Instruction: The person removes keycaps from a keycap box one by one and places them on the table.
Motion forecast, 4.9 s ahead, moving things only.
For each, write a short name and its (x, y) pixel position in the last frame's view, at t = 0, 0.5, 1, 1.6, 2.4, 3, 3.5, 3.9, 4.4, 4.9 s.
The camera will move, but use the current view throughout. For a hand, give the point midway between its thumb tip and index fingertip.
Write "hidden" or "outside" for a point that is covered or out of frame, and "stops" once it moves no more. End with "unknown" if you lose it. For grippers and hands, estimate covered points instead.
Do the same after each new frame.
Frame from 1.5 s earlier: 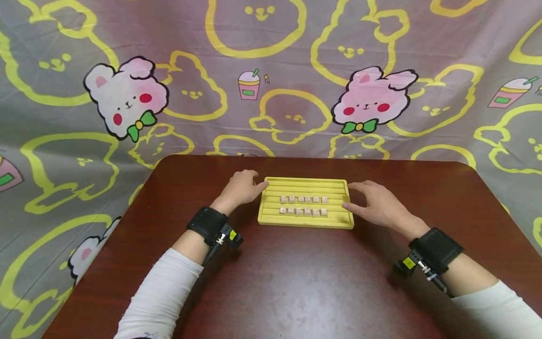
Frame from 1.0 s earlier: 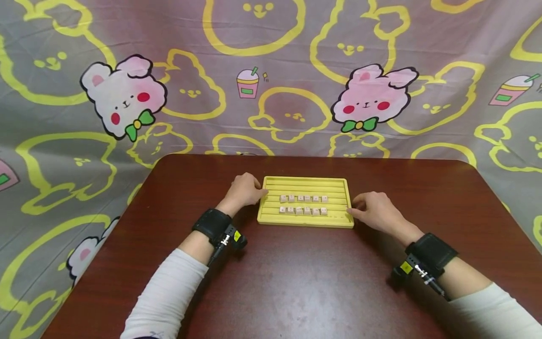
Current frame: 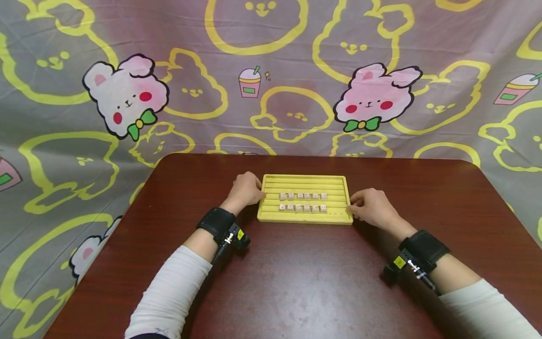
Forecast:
right hand: (334, 205) (332, 204) (333, 203) (321, 204) (305, 205) (305, 208) (305, 207) (305, 207) (306, 207) (308, 204)

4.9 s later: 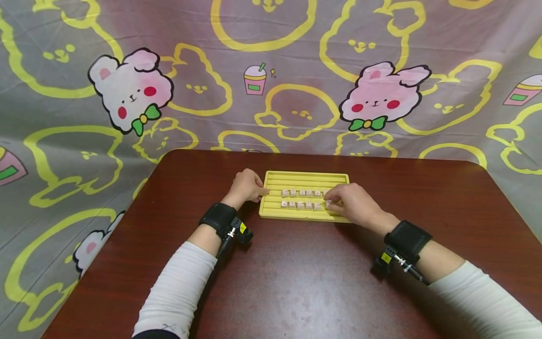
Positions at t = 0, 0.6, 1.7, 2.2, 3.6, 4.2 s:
small white keycap: (329, 202) (336, 194) (350, 172) (351, 169) (355, 170) (354, 173)
right hand: (312, 203) (320, 194) (334, 174) stops

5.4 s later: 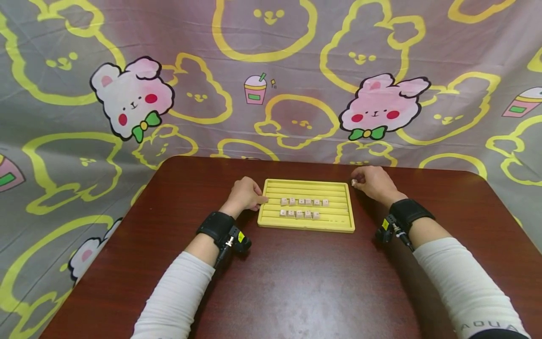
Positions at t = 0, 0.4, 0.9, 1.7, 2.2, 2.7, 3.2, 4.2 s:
right hand: (338, 180) (337, 180) (322, 192) (305, 212) (301, 215) stops

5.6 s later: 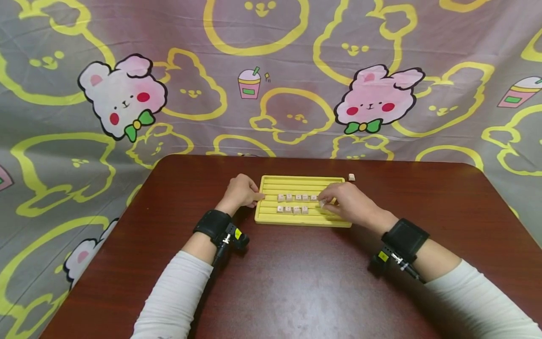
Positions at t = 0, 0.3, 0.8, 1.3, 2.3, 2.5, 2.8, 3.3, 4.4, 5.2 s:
small white keycap: (322, 202) (325, 199) (333, 191) (341, 184) (350, 180) stops
right hand: (306, 203) (310, 199) (317, 192) (325, 185) (334, 181) stops

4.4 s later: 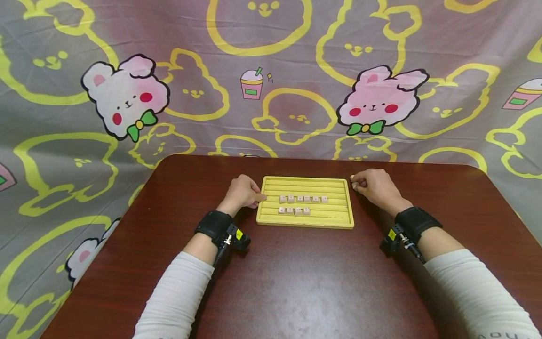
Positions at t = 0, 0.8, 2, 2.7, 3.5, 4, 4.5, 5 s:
right hand: (338, 184) (338, 184) (341, 183) (323, 197) (302, 209) (294, 211) stops

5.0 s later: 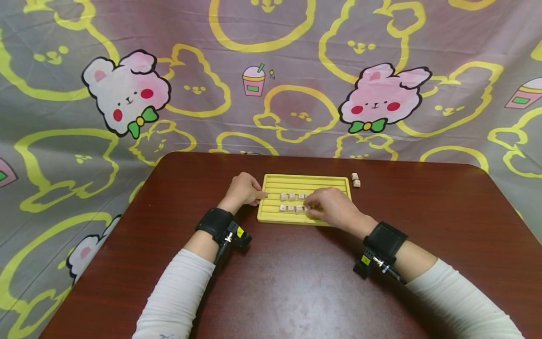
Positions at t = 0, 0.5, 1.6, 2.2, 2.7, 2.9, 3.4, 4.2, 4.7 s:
small white keycap: (307, 209) (307, 209) (317, 207) (331, 200) (346, 190) (350, 188) (356, 183) (357, 187) (357, 189)
right hand: (292, 209) (293, 209) (303, 205) (317, 199) (330, 191) (334, 189) (341, 183) stops

